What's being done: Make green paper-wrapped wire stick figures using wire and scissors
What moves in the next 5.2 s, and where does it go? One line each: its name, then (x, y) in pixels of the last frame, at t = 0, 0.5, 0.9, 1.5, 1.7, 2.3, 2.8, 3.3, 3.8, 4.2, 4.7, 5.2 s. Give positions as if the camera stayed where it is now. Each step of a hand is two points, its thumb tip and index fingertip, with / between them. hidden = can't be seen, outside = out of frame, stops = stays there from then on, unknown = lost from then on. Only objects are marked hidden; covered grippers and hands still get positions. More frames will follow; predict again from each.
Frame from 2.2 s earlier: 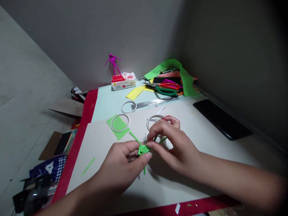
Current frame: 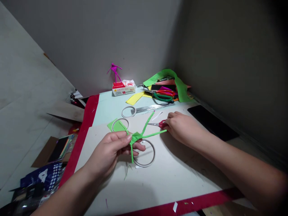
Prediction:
green paper-wrapped wire stick figure: (136, 137) (135, 137) (134, 137) (138, 138) (138, 139) (137, 137) (145, 147) (154, 126) stops
small red-handled scissors: (161, 124) (163, 124) (174, 107) (155, 143) (155, 143) (164, 124) (168, 127) stops
large thin white tape roll: (144, 153) (144, 153) (144, 153) (144, 153) (144, 153) (144, 153) (144, 153) (144, 153) (141, 150) (146, 152) (143, 140) (149, 132)
left hand: (136, 134)/(140, 144) (135, 135)/(140, 145) (132, 135)/(136, 147) (136, 135)/(139, 146) (137, 136)/(139, 147) (138, 132)/(139, 141) (146, 142)/(148, 146) (145, 163)/(146, 160) (143, 160)/(140, 167) (147, 158)/(148, 161) (150, 152)/(154, 158) (136, 145)/(146, 135)
right hand: (165, 124)/(167, 129) (169, 124)/(170, 127) (174, 110)/(172, 114) (163, 144)/(167, 143) (162, 145)/(167, 144) (166, 123)/(161, 120) (155, 143)/(153, 144) (163, 125)/(162, 128) (158, 143)/(148, 143) (158, 145)/(150, 146) (155, 142)/(155, 133) (161, 129)/(158, 129)

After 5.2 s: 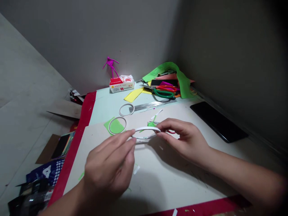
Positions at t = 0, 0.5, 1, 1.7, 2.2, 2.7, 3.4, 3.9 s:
large thin white tape roll: (146, 134) (147, 146) (151, 159) (144, 149) (146, 154) (153, 175) (144, 197) (146, 193)
left hand: (130, 152)/(141, 141) (146, 161)/(149, 160) (151, 172)/(157, 169) (151, 157)/(155, 157) (153, 160)/(157, 160) (154, 170)/(156, 186) (152, 179)/(150, 206) (150, 173)/(151, 189)
right hand: (159, 133)/(156, 132) (159, 136)/(154, 129) (161, 149)/(153, 148) (159, 157)/(156, 154) (161, 156)/(159, 160) (162, 164)/(162, 171) (157, 172)/(157, 177) (155, 166)/(157, 172)

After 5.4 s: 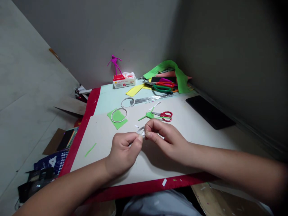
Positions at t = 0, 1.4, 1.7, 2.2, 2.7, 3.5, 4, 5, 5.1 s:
green paper-wrapped wire stick figure: (150, 115) (150, 115) (150, 115) (150, 115) (150, 115) (141, 127) (143, 129) stops
large thin white tape roll: (140, 134) (143, 143) (140, 138) (132, 124) (131, 125) stops
left hand: (140, 137)/(133, 153) (140, 144)/(135, 157) (131, 134)/(127, 146) (137, 127)/(135, 132) (130, 121)/(130, 119) (142, 126)/(143, 137) (140, 124)/(144, 132) (145, 123)/(151, 129) (145, 123)/(151, 128)
right hand: (148, 132)/(149, 137) (150, 142)/(148, 146) (157, 137)/(158, 141) (165, 112)/(161, 108) (158, 114)/(153, 110) (152, 121)/(150, 117) (152, 130)/(149, 132) (149, 121)/(147, 124) (148, 121)/(148, 125)

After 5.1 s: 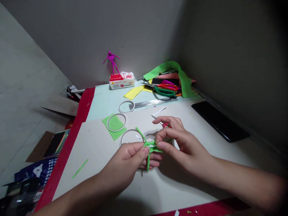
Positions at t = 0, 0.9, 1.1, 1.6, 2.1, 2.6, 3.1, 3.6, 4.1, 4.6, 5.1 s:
green paper-wrapped wire stick figure: (151, 146) (151, 147) (151, 147) (148, 148) (148, 146) (153, 146) (153, 144) (154, 151) stops
left hand: (156, 146)/(162, 151) (155, 148)/(162, 153) (155, 148)/(163, 155) (154, 149)/(160, 160) (150, 145)/(155, 156) (152, 145)/(156, 157) (150, 144)/(155, 156) (153, 151)/(159, 162) (154, 156)/(160, 165) (155, 150)/(161, 162) (155, 150)/(160, 167)
right hand: (159, 141)/(159, 147) (159, 141)/(157, 146) (159, 141)/(157, 146) (158, 145)/(154, 147) (159, 148)/(151, 143) (163, 151)/(150, 142) (160, 148)/(147, 138) (156, 148)/(153, 147) (157, 145)/(157, 148) (158, 141)/(157, 145) (162, 146)/(157, 148)

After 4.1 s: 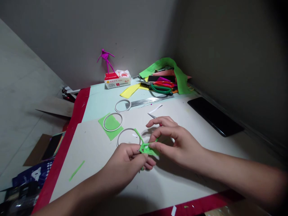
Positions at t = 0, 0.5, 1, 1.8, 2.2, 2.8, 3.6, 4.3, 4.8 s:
left hand: (150, 155)/(156, 163) (150, 149)/(156, 160) (150, 149)/(155, 166) (146, 153)/(145, 170) (144, 161)/(141, 170) (145, 158)/(141, 171) (145, 160)/(143, 171) (145, 159)/(142, 170) (148, 164)/(143, 172)
right hand: (152, 143)/(152, 146) (153, 139)/(152, 144) (156, 145)/(152, 147) (154, 150)/(151, 152) (151, 151)/(152, 154) (151, 152)/(152, 156) (153, 153)/(152, 155) stops

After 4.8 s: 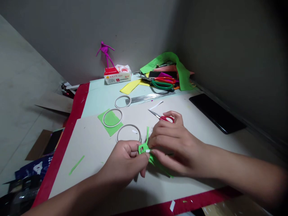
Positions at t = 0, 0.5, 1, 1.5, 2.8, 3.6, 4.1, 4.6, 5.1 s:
green paper-wrapped wire stick figure: (145, 150) (145, 150) (147, 153) (144, 147) (146, 142) (146, 139) (148, 140) stops
left hand: (148, 160)/(143, 169) (147, 160)/(143, 169) (150, 161)/(145, 169) (146, 148)/(140, 166) (145, 140)/(142, 162) (149, 141)/(149, 163) (148, 141)/(148, 161) (148, 141)/(148, 160) (149, 144)/(151, 162)
right hand: (154, 149)/(153, 152) (153, 150)/(151, 151) (155, 142)/(155, 146) (161, 135)/(156, 138) (157, 146)/(157, 152) (155, 146)/(155, 150) (156, 148)/(161, 145) (158, 138)/(159, 142) (158, 139)/(159, 143)

